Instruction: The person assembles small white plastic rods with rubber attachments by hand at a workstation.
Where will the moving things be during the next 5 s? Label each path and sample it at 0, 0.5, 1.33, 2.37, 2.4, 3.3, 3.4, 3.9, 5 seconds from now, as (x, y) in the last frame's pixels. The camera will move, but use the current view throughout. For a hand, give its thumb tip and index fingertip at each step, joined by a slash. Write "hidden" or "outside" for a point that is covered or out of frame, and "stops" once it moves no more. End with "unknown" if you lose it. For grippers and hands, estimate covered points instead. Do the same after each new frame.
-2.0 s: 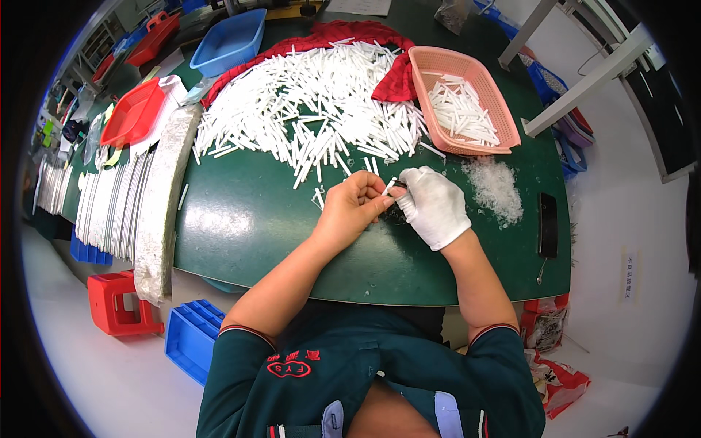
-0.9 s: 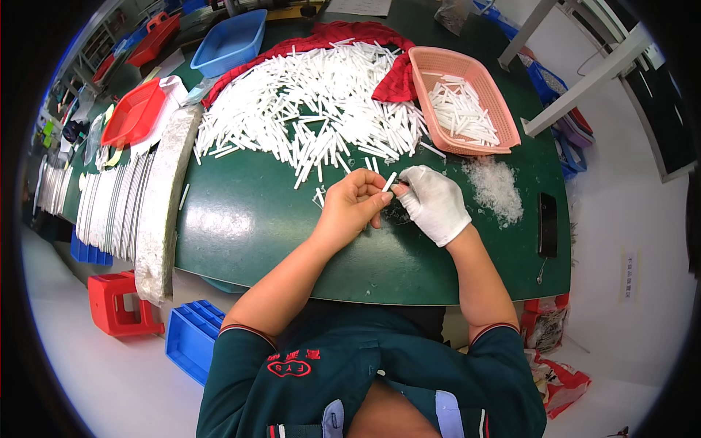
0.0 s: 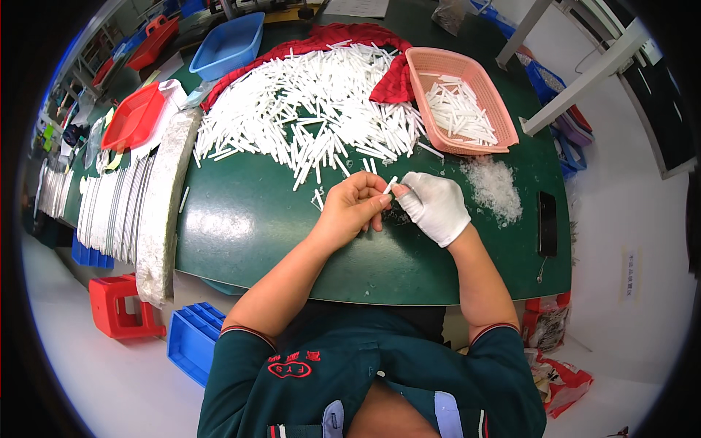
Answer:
left hand: (386, 198)/(385, 191) (385, 194)/(386, 192) (382, 191)/(389, 191) (387, 196)/(395, 203) stops
right hand: (395, 188)/(409, 191) (392, 190)/(409, 183) (407, 188)/(416, 195) (397, 189)/(405, 200) (397, 190)/(403, 201) (396, 189)/(407, 188) (396, 187)/(408, 191) (405, 185)/(415, 192) (424, 172)/(426, 193)

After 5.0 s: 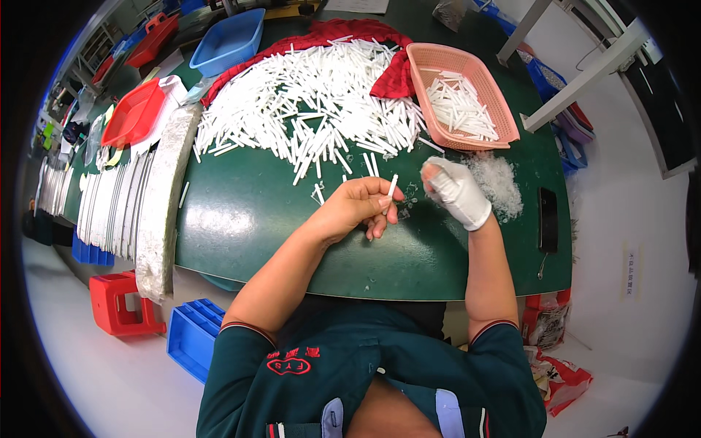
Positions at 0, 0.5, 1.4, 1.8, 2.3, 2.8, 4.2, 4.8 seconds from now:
white plastic rod: (391, 191) (385, 180) (377, 187) stops
left hand: (388, 199)/(398, 199) (384, 192)/(394, 183) (373, 173)/(381, 179) (375, 176)/(382, 181) (373, 175)/(381, 180) (372, 175)/(381, 181) (377, 181)/(385, 184) (378, 184)/(382, 185)
right hand: (424, 166)/(426, 187) (409, 175)/(409, 171) (387, 202)/(393, 193) (384, 204)/(396, 195) (383, 203)/(399, 194) (381, 204)/(400, 195) (384, 215)/(401, 200) (379, 206)/(403, 201)

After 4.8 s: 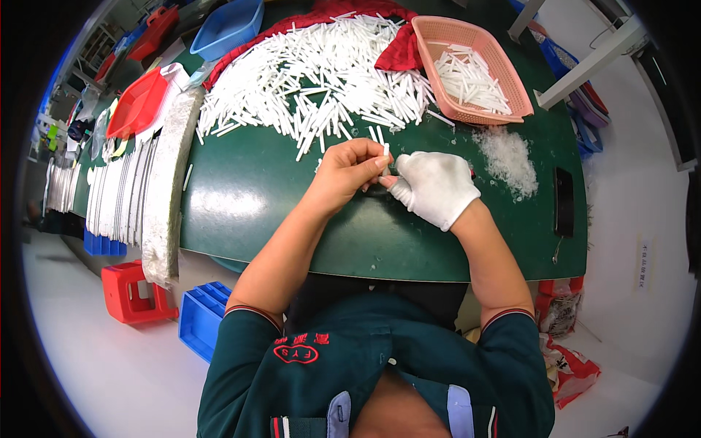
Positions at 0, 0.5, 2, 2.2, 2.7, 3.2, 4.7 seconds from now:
white plastic rod: (386, 162) (377, 161) (433, 161) (430, 161) (398, 182) (428, 150) hidden
white plastic rod: (372, 135) (372, 135) (372, 135) (372, 135) (372, 135) (372, 135) (406, 167)
small red-handled cutters: (395, 173) hidden (443, 180) (439, 178) (440, 180) (440, 182) (421, 162)
left hand: (385, 158)/(389, 159) (373, 146)/(373, 149) (437, 154)/(430, 155) (433, 155)/(426, 155) (399, 177)/(396, 178) (388, 152)/(382, 151) (402, 173)/(405, 159)
right hand: (386, 181)/(412, 177) (382, 200)/(405, 193) (434, 188)/(455, 180) (431, 185)/(452, 179) (414, 216)/(425, 214) (428, 166)/(429, 170) (414, 166)/(424, 157)

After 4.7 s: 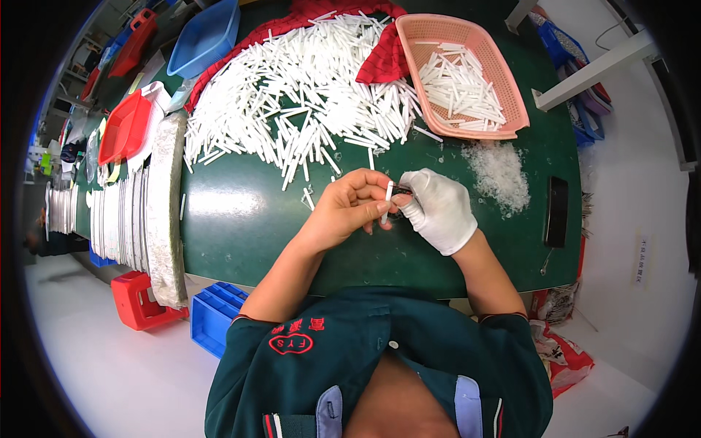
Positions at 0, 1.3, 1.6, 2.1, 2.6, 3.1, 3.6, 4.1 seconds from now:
white plastic rod: (388, 199) (391, 200) (393, 205) stops
small red-handled cutters: (403, 191) (417, 202) (409, 200) (409, 201) (409, 203) (412, 204) (415, 205) (408, 203)
left hand: (384, 203)/(388, 186) (390, 212)/(389, 193) (393, 219)/(393, 199) (396, 218)/(393, 202) (395, 220)/(396, 203) stops
right hand: (396, 196)/(406, 184) (409, 211)/(425, 205) (400, 206)/(417, 198) (397, 206)/(422, 201) (398, 208)/(422, 200) (399, 209)/(422, 214) (410, 211)/(420, 203) (401, 208)/(416, 208)

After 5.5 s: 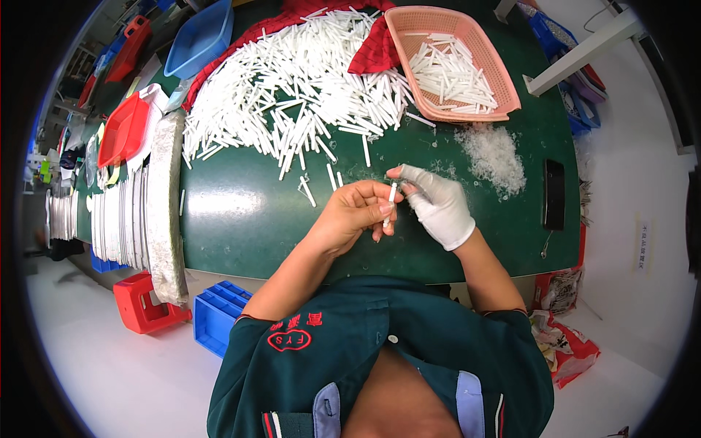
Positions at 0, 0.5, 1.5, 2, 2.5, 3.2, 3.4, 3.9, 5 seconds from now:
white plastic rod: (390, 204) (389, 204) (387, 205) (385, 207) (372, 194) (375, 196) (376, 197) (382, 201) (383, 194)
small red-handled cutters: (405, 191) (403, 193) (403, 196) (402, 193) (407, 190) (389, 206) (387, 209) (387, 212) (396, 209)
left hand: (390, 204)/(399, 199) (390, 203)/(401, 199) (386, 203)/(398, 203) (383, 203)/(394, 202) (368, 180)/(378, 186) (370, 185)/(380, 189) (371, 186)/(381, 191) (380, 194)/(384, 197) (382, 184)/(379, 185)
right hand: (407, 186)/(396, 169) (411, 199)/(389, 173) (410, 203)/(389, 170) (409, 198)/(388, 176) (407, 197)/(407, 184) (381, 216)/(390, 202) (380, 219)/(390, 206) (380, 222)/(396, 215) (386, 220)/(410, 208)

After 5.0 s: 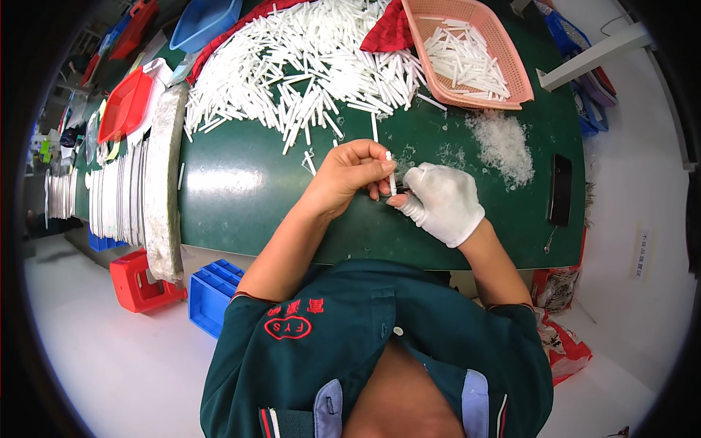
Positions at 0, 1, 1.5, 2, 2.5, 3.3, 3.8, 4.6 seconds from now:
white plastic rod: (391, 173) (392, 170) (391, 174) (393, 175) (393, 168) (386, 158) (380, 150) (363, 139)
small red-handled cutters: (403, 189) (483, 187) (407, 192) (403, 188) (484, 184) (415, 178) hidden hidden
left hand: (390, 163)/(388, 164) (391, 160)/(388, 160) (392, 161)/(390, 161) (398, 171)/(392, 170) (395, 159)/(387, 161) (375, 144)/(376, 149) (368, 140)/(370, 143) (348, 130)/(351, 134)
right hand: (392, 201)/(417, 190) (400, 205)/(426, 204) (397, 203)/(427, 193) (398, 200)/(422, 194) (401, 195)/(424, 194) (413, 185)/(440, 189) (426, 179)/(450, 184) (450, 170)/(475, 182)

